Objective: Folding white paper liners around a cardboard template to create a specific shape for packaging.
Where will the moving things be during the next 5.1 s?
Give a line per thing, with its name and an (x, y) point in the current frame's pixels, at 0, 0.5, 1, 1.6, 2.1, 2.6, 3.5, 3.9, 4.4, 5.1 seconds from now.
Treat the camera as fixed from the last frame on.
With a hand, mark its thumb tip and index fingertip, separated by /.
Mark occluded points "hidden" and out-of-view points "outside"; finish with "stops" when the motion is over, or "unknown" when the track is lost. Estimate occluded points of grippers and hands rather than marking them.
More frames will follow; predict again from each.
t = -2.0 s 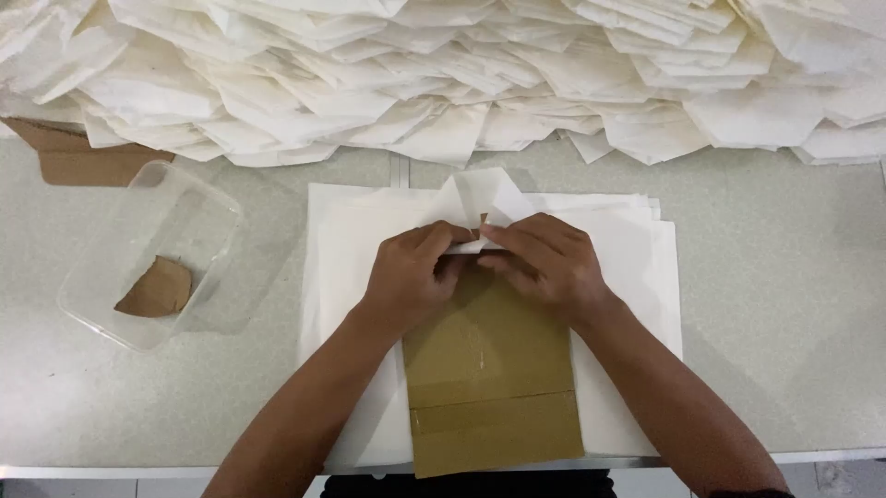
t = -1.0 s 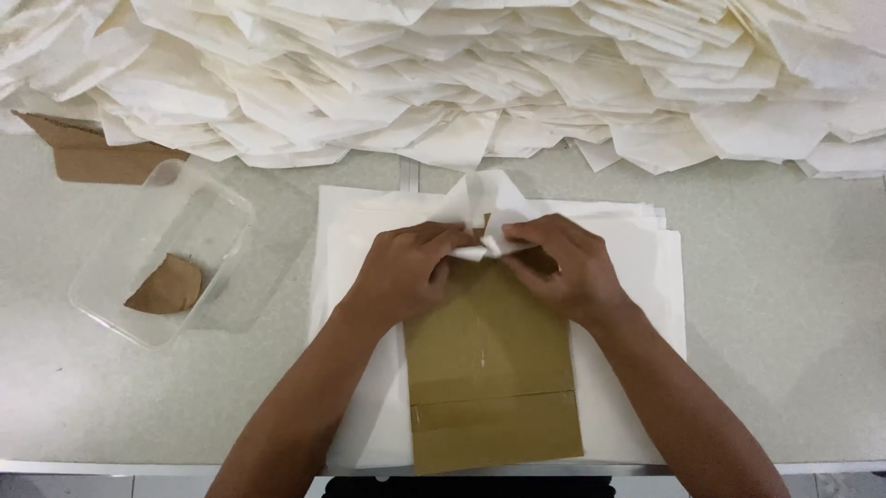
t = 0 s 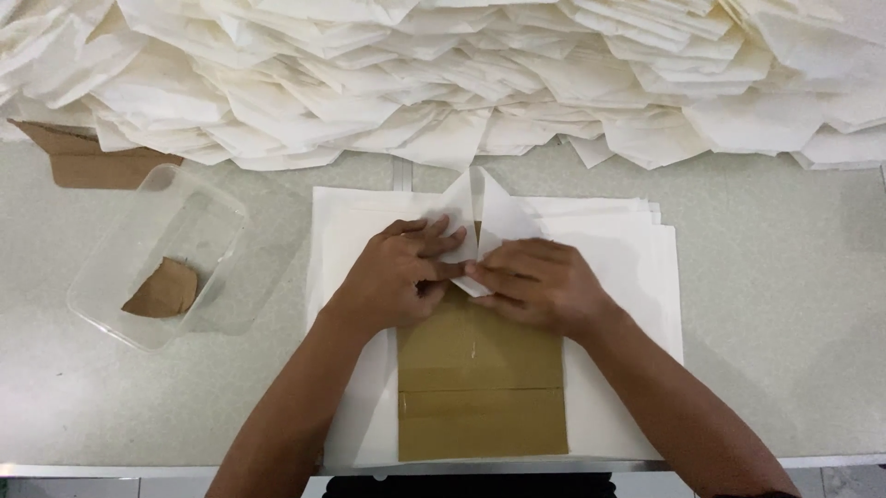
brown cardboard template: (480, 351) (481, 353) (481, 361) (481, 362) (478, 369) (474, 373) (464, 373) (462, 370) (466, 355) (467, 356)
folded white paper liner: (478, 232) (481, 236) (488, 244) (486, 241) (477, 248) (472, 250) (466, 252) (462, 250) (472, 242) (473, 242)
left hand: (449, 280)/(470, 272) (443, 237)/(459, 223) (460, 222)/(477, 194) (460, 223)/(475, 175) (465, 193)/(462, 184) (456, 198)/(461, 192) (454, 172)/(453, 171) (451, 168)/(451, 169) (458, 155)/(462, 160) (461, 155)/(464, 157)
right hand: (474, 292)/(471, 277) (471, 305)/(462, 298) (474, 307)/(474, 310) (468, 312)/(472, 289) (465, 312)/(471, 307) (464, 316)/(469, 309) (451, 337)/(458, 320) (459, 338)/(449, 325) (464, 322)/(454, 320) (464, 335)/(428, 347)

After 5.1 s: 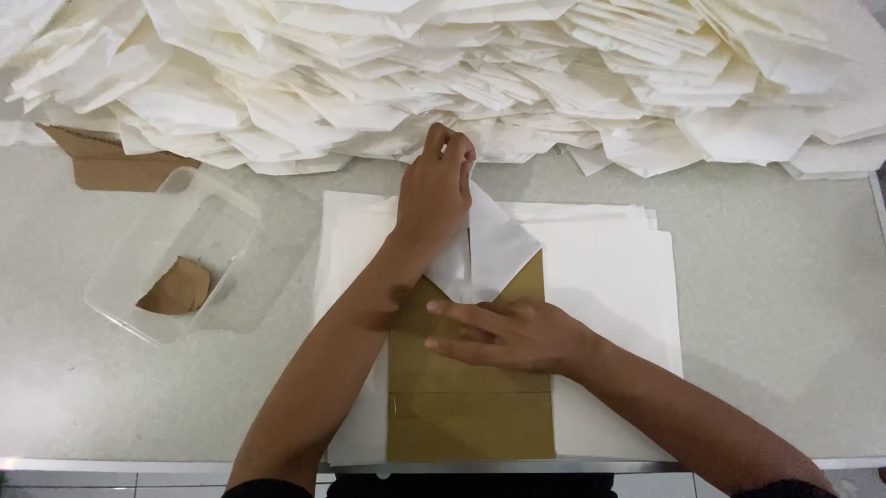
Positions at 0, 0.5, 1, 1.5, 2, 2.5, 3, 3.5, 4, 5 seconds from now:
brown cardboard template: (469, 353) (469, 353) (466, 371) (478, 353) (480, 354) (482, 356) (479, 354) (482, 358) (482, 355) (488, 344)
folded white paper liner: (475, 245) (487, 250) (471, 272) (482, 250) (477, 249) (477, 248) (478, 248) (478, 251) (479, 247) (485, 250)
left hand: (465, 161)/(467, 163) (476, 279)/(487, 252) (487, 341)/(481, 258) (472, 253)/(479, 204) (451, 233)/(437, 191) (455, 259)/(444, 204) (455, 267)/(444, 215) (456, 268)/(445, 226) (459, 258)/(445, 218) (467, 215)/(457, 196)
right hand: (467, 331)/(432, 341) (483, 346)/(463, 339) (497, 251)/(492, 233) (510, 236)/(510, 199) (505, 235)/(517, 221) (493, 225)/(508, 199) (510, 197)/(508, 190) (495, 222)/(494, 202) (508, 212)/(502, 188) (484, 217)/(473, 210)

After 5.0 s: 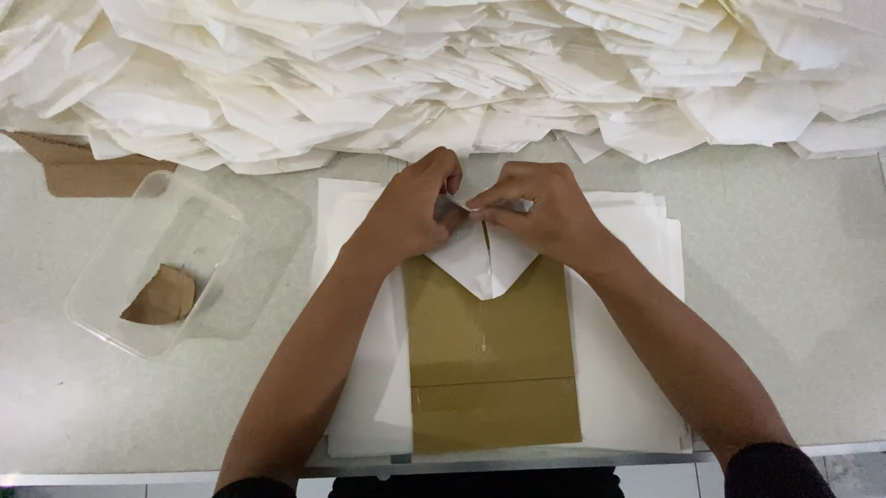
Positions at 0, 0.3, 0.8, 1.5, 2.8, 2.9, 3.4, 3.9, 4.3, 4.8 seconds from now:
folded white paper liner: (485, 246) (495, 250) (503, 254) (482, 256) (497, 241) (495, 239) (493, 242) (495, 241) (497, 239) (497, 222)
left hand: (464, 209)/(453, 189) (486, 228)/(463, 198) (501, 290)/(510, 256) (495, 284)/(451, 219) (486, 248)/(470, 249) (485, 245)/(470, 247) (482, 248)/(466, 234) (488, 272)/(486, 254) (488, 270)/(484, 256) (463, 228)/(477, 225)
right hand: (483, 211)/(470, 204) (491, 187)/(485, 186) (491, 196)/(487, 191) (495, 239)/(489, 240) (510, 249)/(509, 252) (510, 246)/(506, 249) (508, 254)/(517, 232) (515, 246)/(506, 245) (509, 278)/(504, 249) (526, 228)/(518, 221)

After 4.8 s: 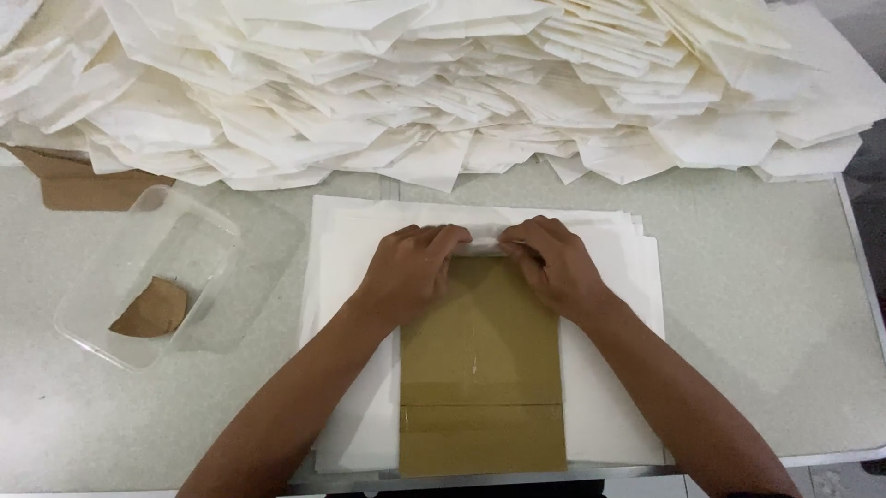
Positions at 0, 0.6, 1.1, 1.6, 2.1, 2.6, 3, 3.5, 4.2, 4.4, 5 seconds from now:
brown cardboard template: (480, 365) (481, 369) (482, 366) (479, 356) (484, 344) (470, 225) (483, 330) (463, 387) stops
folded white paper liner: (482, 239) (481, 239) (480, 236) (483, 233) (486, 225) (396, 132) (244, 120) (422, 305) (451, 271) (527, 154) outside
left hand: (449, 245)/(462, 242) (456, 246)/(447, 226) (456, 243)/(448, 236) (469, 236)/(467, 223) (469, 206)/(456, 234) (356, 120)/(348, 160) (63, 34)/(66, 107) (459, 220)/(432, 249) (432, 209)/(378, 242) (430, 128)/(411, 63) outside
right hand: (510, 246)/(502, 239) (491, 238)/(500, 235) (495, 247)/(495, 213) (495, 230)/(496, 196) (512, 188)/(509, 216) (518, 243)/(522, 171) (491, 276)/(497, 270) (550, 177)/(512, 169) (550, 204)/(538, 192) (700, 68)/(678, 64) outside

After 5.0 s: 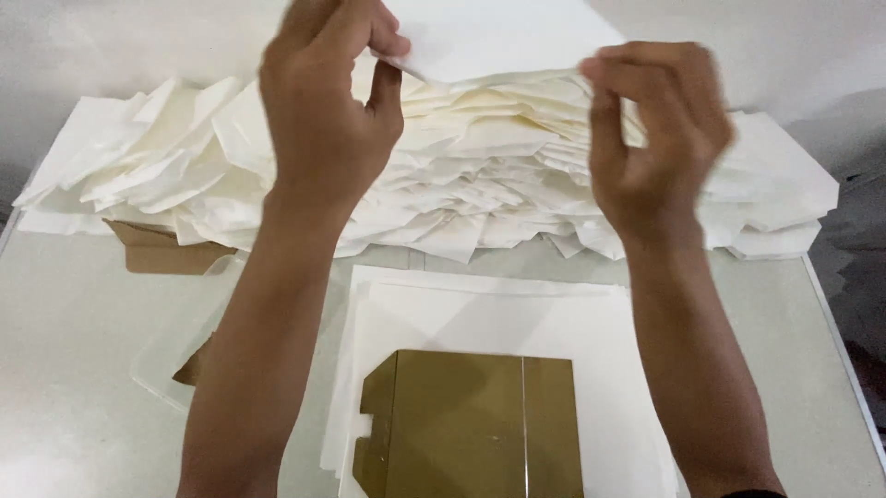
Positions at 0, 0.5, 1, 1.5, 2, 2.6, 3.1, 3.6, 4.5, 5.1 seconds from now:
brown cardboard template: (475, 434) (475, 434) (475, 434) (475, 434) (475, 434) (475, 434) (484, 426) (478, 402) (473, 321) (477, 314)
folded white paper liner: (491, 39) (475, 78) (475, 78) hidden hidden hidden hidden hidden hidden hidden
left hand: (375, 66)/(386, 57) (405, 156)/(406, 92) (465, 315)/(460, 318) (464, 311)/(460, 312) (463, 310)/(458, 312) (436, 323)/(442, 333) (481, 405)/(470, 345) (453, 348)/(439, 339) (427, 283)/(421, 301) (440, 268)/(418, 250)
right hand: (605, 66)/(586, 69) (552, 153)/(555, 120) (501, 287)/(504, 282) (495, 287)/(500, 280) (497, 284)/(499, 279) (537, 282)/(533, 285) (505, 280)/(506, 276) (529, 243)/(527, 248) (514, 248)/(523, 228) (527, 236)/(531, 215)

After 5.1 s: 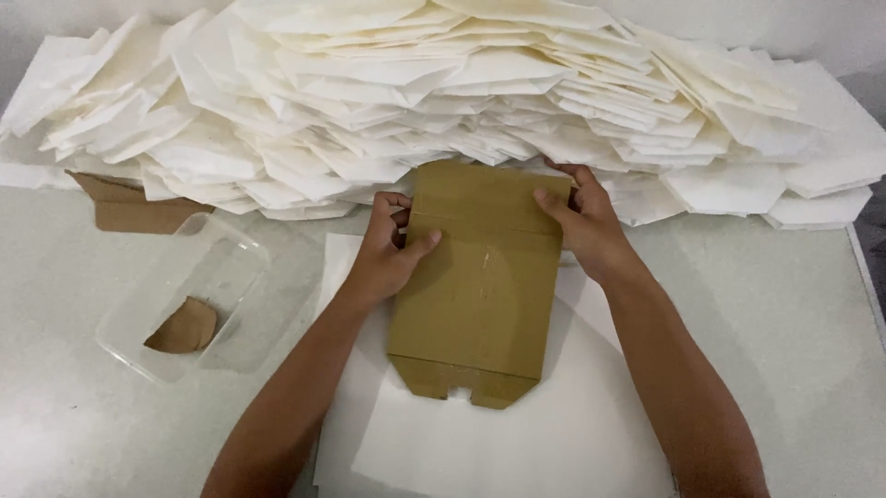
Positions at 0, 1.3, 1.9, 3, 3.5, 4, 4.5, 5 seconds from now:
brown cardboard template: (476, 281) (482, 282) (478, 273) (491, 280) (488, 279) (503, 286) (514, 283) (509, 280)
left hand: (437, 229)/(413, 209) (441, 209)/(414, 216) (418, 198)/(413, 205) (399, 191)/(400, 203) (340, 180)/(369, 182) (399, 192)/(400, 196) (424, 305)/(420, 248) (419, 274)/(418, 255)
right hand: (537, 194)/(543, 171) (517, 260)/(552, 190) (554, 346)/(516, 229) (528, 276)/(569, 197) (601, 224)/(542, 172) (573, 213)/(566, 214) (592, 209)/(587, 208) (590, 199)/(584, 198)

